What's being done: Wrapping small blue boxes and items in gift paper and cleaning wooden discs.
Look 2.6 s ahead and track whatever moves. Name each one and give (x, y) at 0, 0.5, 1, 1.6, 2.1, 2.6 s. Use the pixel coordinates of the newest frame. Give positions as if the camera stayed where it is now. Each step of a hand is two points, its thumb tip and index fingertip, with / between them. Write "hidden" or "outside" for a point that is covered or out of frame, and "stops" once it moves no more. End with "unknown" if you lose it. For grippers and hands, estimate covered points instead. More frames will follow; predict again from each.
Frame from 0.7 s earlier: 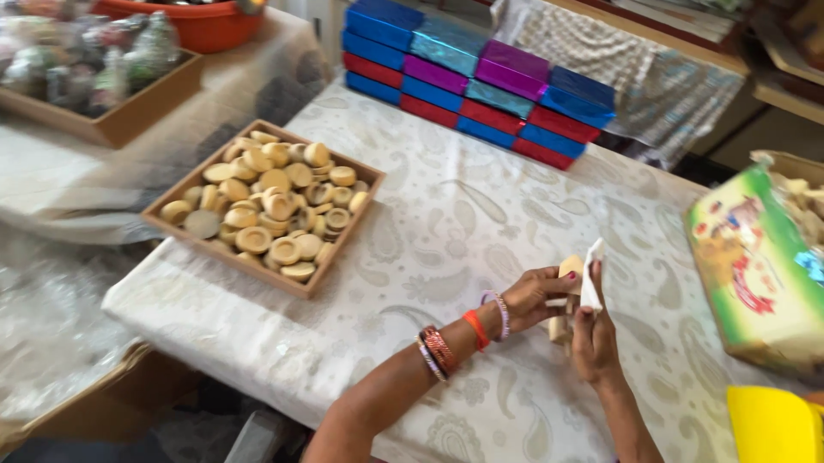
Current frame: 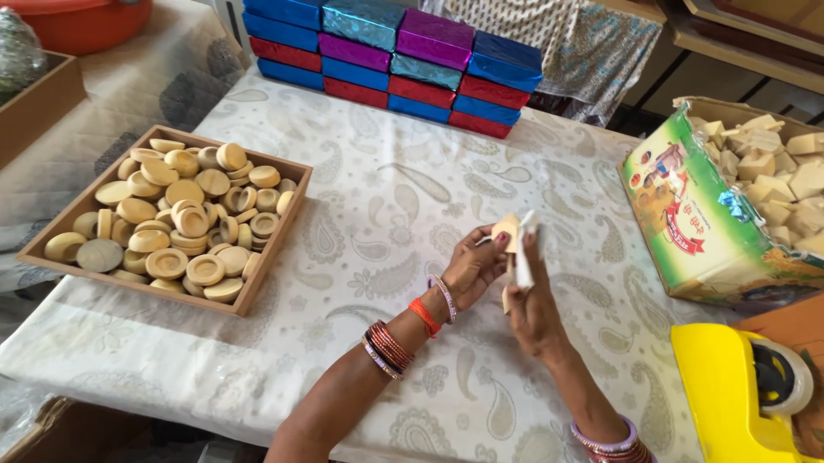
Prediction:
small pale wooden block: (506, 231) (512, 243) (505, 238) (526, 258) (527, 259) (516, 244)
folded white wiping sheet: (524, 250) (530, 244) (525, 250) (541, 256) (544, 260) (530, 248)
left hand: (506, 242)/(506, 233) (515, 255)/(518, 233) (519, 256)/(498, 214) (529, 273)/(526, 239) (522, 273)/(526, 243) (519, 258)/(504, 224)
right hand: (521, 285)/(536, 234) (531, 270)/(531, 237) (524, 277)/(532, 237) (536, 280)/(547, 243) (541, 280)/(545, 252) (528, 279)/(535, 237)

